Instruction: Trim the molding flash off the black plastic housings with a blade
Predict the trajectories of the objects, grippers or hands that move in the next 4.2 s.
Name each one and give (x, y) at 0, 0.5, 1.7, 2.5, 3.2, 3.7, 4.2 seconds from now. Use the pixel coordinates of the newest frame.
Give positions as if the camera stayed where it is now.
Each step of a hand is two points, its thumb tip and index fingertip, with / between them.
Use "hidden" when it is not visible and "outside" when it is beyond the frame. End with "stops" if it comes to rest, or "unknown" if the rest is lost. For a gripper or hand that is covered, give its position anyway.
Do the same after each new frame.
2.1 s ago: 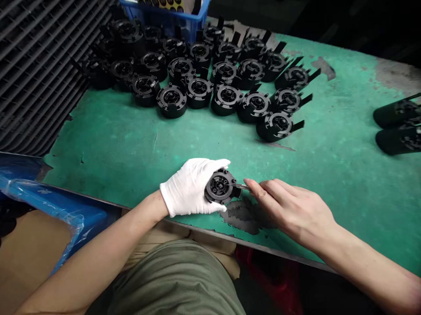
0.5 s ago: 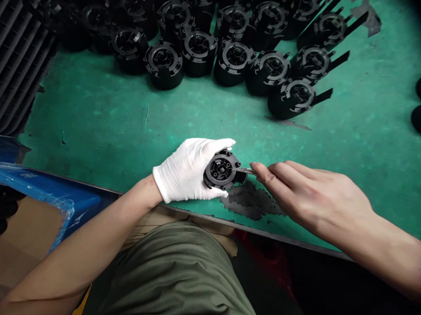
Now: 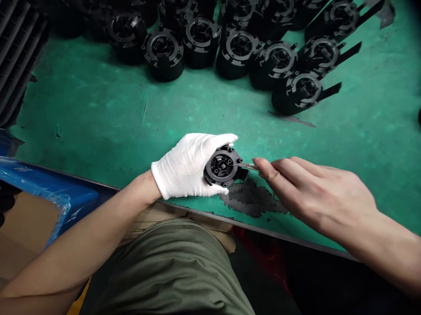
metal trimming blade: (250, 166) (253, 167) (246, 166) (241, 177) (238, 175) (242, 170) (242, 174)
left hand: (227, 188)/(239, 140) (226, 187)/(239, 140) (229, 191)/(239, 141) (236, 195)/(219, 145) (236, 191)/(222, 148) stops
right hand: (284, 176)/(259, 161) (293, 180)/(257, 159) (286, 164)/(251, 160) (251, 187)/(248, 169) (257, 186)/(246, 172) (261, 183)/(248, 169) (258, 187)/(248, 170)

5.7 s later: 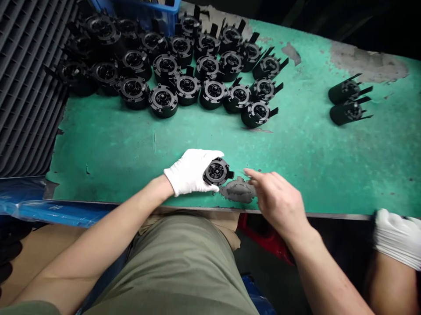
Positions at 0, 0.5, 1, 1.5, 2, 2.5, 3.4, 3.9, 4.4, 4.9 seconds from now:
metal trimming blade: (246, 178) (232, 172) (230, 171) (246, 155) (239, 173) (240, 165) (233, 171) (232, 175) (232, 176) (234, 171)
left hand: (220, 190)/(222, 158) (218, 190)/(228, 148) (217, 187)/(227, 151) (222, 190)/(227, 152) (221, 189)/(223, 152) (222, 186)/(219, 152) (219, 184)/(220, 155) (223, 183)/(222, 156) (222, 182)/(222, 157) (222, 193)/(217, 158)
right hand: (253, 182)/(245, 170) (242, 174)/(236, 168) (247, 170)/(234, 167) (257, 162)/(247, 154) (248, 180)/(241, 170) (250, 173)/(241, 162) (249, 183)/(239, 173) (254, 186)/(239, 174) (255, 191)/(239, 176) (246, 181)/(240, 172)

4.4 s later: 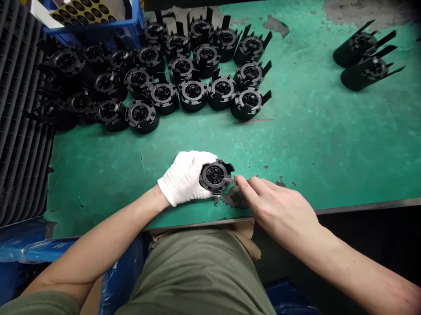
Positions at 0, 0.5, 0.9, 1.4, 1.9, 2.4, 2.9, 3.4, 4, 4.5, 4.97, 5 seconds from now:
black plastic housing: (215, 176) (214, 176) (218, 175) (218, 174) (219, 174) (219, 174) (219, 175) (220, 174) (221, 182) (221, 182) (220, 181) (220, 179)
metal trimming blade: (232, 180) (234, 175) (240, 179) (238, 176) (236, 173) (243, 175) (235, 173) (234, 172) (241, 177) (237, 176) (254, 166) (253, 165)
left hand: (223, 190)/(217, 161) (224, 203)/(212, 163) (228, 200)/(217, 159) (228, 197)/(222, 155) (227, 196)/(222, 155) (228, 197)/(222, 153) (227, 196)/(221, 155) (227, 195)/(221, 155) (218, 199)/(229, 165) (218, 199)/(229, 167) (222, 196)/(228, 159) (223, 196)/(228, 156)
right hand: (263, 194)/(240, 179) (250, 184)/(240, 175) (248, 186)/(241, 174) (257, 178)/(245, 176) (255, 177)/(246, 174) (262, 182)/(247, 170) (257, 178)/(243, 174) (249, 176)/(239, 169) (250, 179)/(244, 173) (258, 177)/(251, 180) (257, 168)/(254, 170) (259, 168)/(254, 169)

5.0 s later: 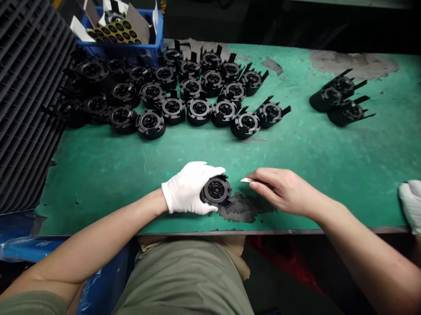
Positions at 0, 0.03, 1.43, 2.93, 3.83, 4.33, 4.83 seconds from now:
black plastic housing: (216, 192) (215, 189) (211, 179) (213, 181) stops
metal trimming blade: (247, 180) (247, 179) (231, 181) (229, 177) (229, 178) (227, 183) (232, 180)
left hand: (216, 207)/(225, 172) (217, 206)/(225, 169) (217, 203)/(213, 166) (217, 194)/(217, 167) (218, 194)/(218, 167) (218, 192)/(217, 167) (220, 202)/(216, 170)
right hand: (250, 183)/(248, 184) (252, 183)/(248, 184) (238, 186)/(231, 178) (243, 179)/(234, 174) (246, 178)/(237, 178) (250, 184)/(234, 181) (246, 184)/(238, 180)

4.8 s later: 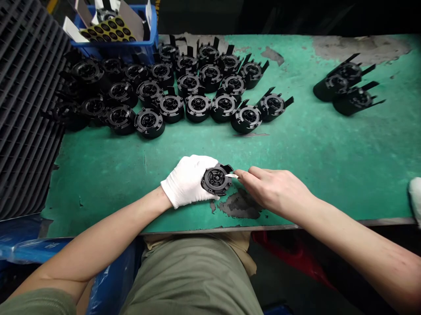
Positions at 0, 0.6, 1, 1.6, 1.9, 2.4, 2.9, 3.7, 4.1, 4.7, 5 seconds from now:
metal trimming blade: (234, 176) (231, 180) (245, 169) (235, 188) (235, 188) (236, 189) (234, 184) (247, 188) (239, 181) (233, 181) (232, 183)
left hand: (223, 199)/(218, 166) (224, 198)/(218, 169) (225, 204)/(205, 175) (226, 205)/(226, 166) (226, 206)/(226, 166) (227, 205)/(226, 167) (225, 204)/(224, 173) (222, 197)/(215, 157) (219, 197)/(224, 164) stops
right hand: (250, 180)/(241, 176) (259, 187)/(238, 177) (252, 181)/(242, 168) (256, 197)/(239, 181) (258, 198)/(241, 182) (257, 197)/(241, 183) (254, 191)/(240, 180) (255, 197)/(249, 178) (252, 189)/(241, 177) (254, 187)/(239, 178) (253, 186)/(237, 180)

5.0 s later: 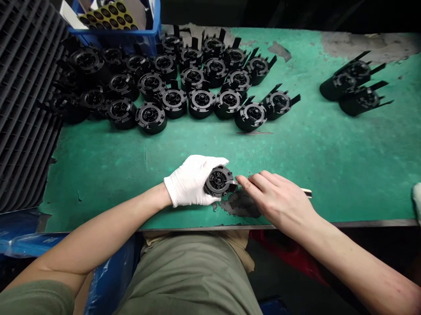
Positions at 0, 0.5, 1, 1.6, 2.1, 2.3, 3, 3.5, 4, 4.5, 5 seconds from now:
metal trimming blade: (235, 182) (249, 182) (231, 188) (229, 188) (230, 188) (258, 196) (245, 190) stops
left hand: (222, 195)/(228, 163) (227, 211)/(213, 163) (233, 207)/(213, 173) (228, 198)/(212, 173) (226, 196)/(211, 171) (225, 199)/(221, 162) (222, 203)/(234, 167) stops
right hand: (256, 185)/(240, 178) (253, 193)/(248, 181) (235, 196)/(237, 180) (245, 199)/(237, 181) (244, 198)/(238, 181) (259, 202)/(253, 182) (258, 196)/(248, 183) (264, 193)/(246, 183) (266, 189)/(243, 182) (258, 189)/(243, 180) (263, 189)/(242, 183)

